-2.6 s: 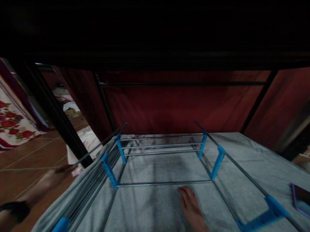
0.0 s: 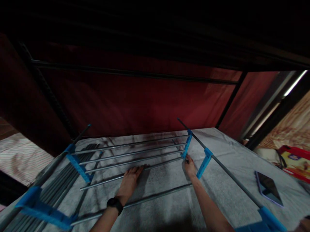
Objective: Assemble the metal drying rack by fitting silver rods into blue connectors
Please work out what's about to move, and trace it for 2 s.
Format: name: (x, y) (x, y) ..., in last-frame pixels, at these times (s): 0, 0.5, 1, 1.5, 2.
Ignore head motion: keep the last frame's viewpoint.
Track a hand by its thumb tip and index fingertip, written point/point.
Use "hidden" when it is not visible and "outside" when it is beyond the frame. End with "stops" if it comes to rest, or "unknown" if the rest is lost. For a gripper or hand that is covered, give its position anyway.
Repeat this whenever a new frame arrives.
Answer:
right hand: (186, 161)/(185, 155) (184, 160)/(182, 156) (184, 161)/(182, 158) (183, 161)/(183, 157) (171, 168)/(169, 161)

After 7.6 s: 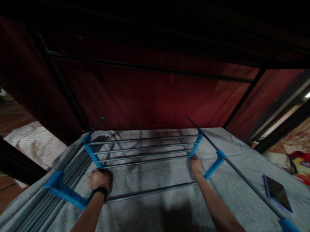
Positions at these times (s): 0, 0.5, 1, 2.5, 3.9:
metal rack frame with blue connectors: (150, 176) (150, 174) (149, 172) (145, 172) (150, 176)
left hand: (106, 169)/(102, 173) (117, 173)/(115, 168) (143, 191)/(147, 187) (139, 193)/(144, 190) (83, 209)/(84, 203)

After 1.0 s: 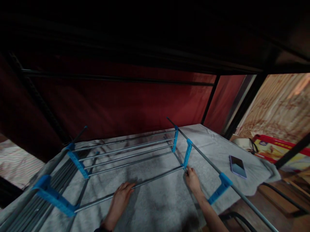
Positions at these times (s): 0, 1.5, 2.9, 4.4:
left hand: (131, 189)/(136, 186) (128, 191)/(133, 188) (71, 218)/(71, 212) (69, 219)/(60, 218)

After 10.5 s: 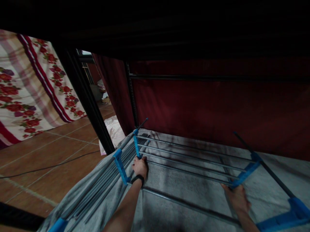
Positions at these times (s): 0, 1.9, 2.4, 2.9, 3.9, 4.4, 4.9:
right hand: (225, 182)/(232, 182) (208, 181)/(204, 178) (208, 182)/(203, 178) (208, 181)/(204, 178) (208, 181)/(204, 177) (207, 180)/(203, 178) (209, 181)/(205, 180)

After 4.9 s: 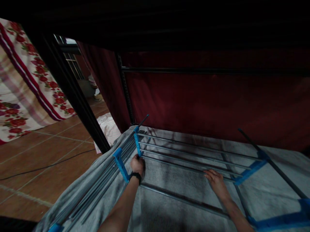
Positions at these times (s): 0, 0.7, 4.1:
metal rack frame with blue connectors: (184, 182) (184, 182) (180, 176)

